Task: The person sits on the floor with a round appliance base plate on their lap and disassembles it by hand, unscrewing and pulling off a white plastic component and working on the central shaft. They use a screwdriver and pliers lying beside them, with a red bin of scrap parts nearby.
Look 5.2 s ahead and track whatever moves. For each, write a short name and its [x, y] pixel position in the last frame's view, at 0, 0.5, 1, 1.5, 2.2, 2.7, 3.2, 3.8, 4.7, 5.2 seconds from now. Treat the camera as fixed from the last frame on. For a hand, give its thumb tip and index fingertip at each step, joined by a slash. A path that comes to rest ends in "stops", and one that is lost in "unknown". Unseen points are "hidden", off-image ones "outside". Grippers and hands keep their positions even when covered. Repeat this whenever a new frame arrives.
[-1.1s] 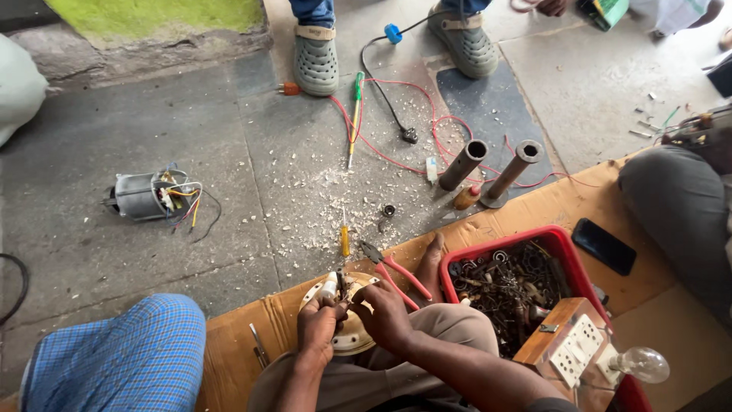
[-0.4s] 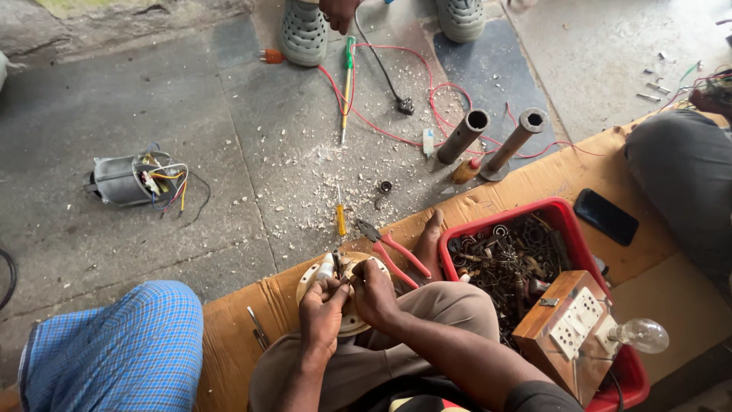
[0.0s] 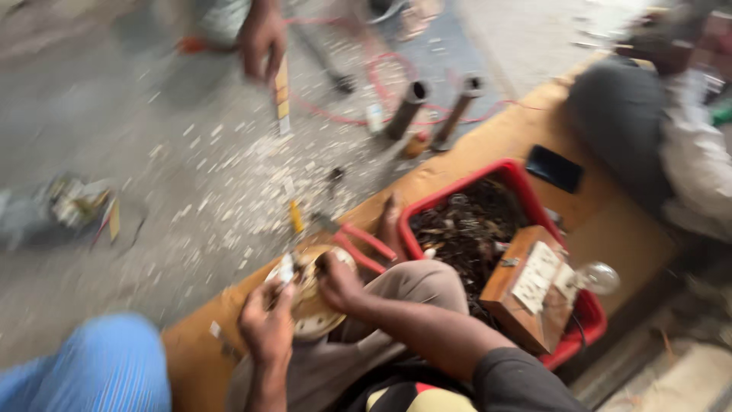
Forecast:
small yellow-handled screwdriver: [295, 213] [295, 213] [295, 213] [295, 213] [295, 213] [297, 210] [334, 212] [330, 246] [319, 245] [316, 250]
left hand: [288, 286]/[280, 281] [304, 280]/[303, 258] [294, 279]/[296, 263] [297, 277]/[302, 271] [319, 275]/[311, 265] [323, 293]/[318, 287] [321, 288]/[316, 284] [317, 281]/[312, 276] [310, 272]/[306, 263] [301, 279]/[298, 271]
right hand: [309, 262]/[311, 253] [296, 268]/[304, 248] [299, 257]/[305, 246] [314, 261]/[318, 250] [312, 243]/[318, 240] [271, 222]/[275, 212] [334, 229]/[332, 207] [318, 272]/[306, 245] [309, 266]/[304, 256] [302, 271]/[299, 266]

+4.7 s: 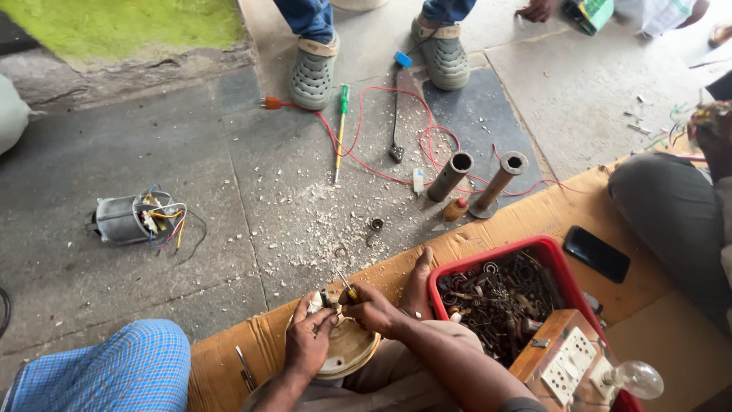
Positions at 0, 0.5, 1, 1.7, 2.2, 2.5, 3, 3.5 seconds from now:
small yellow-handled screwdriver: [350, 291] [345, 295] [373, 279] [363, 292] [362, 291] [358, 294] [368, 279] [362, 285]
right hand: [337, 310]/[334, 299] [330, 314]/[328, 307] [348, 300]/[351, 281] [346, 311]/[349, 293] [345, 306]/[350, 294] [341, 303]/[351, 290] [346, 296]/[350, 284] [340, 304]/[343, 290]

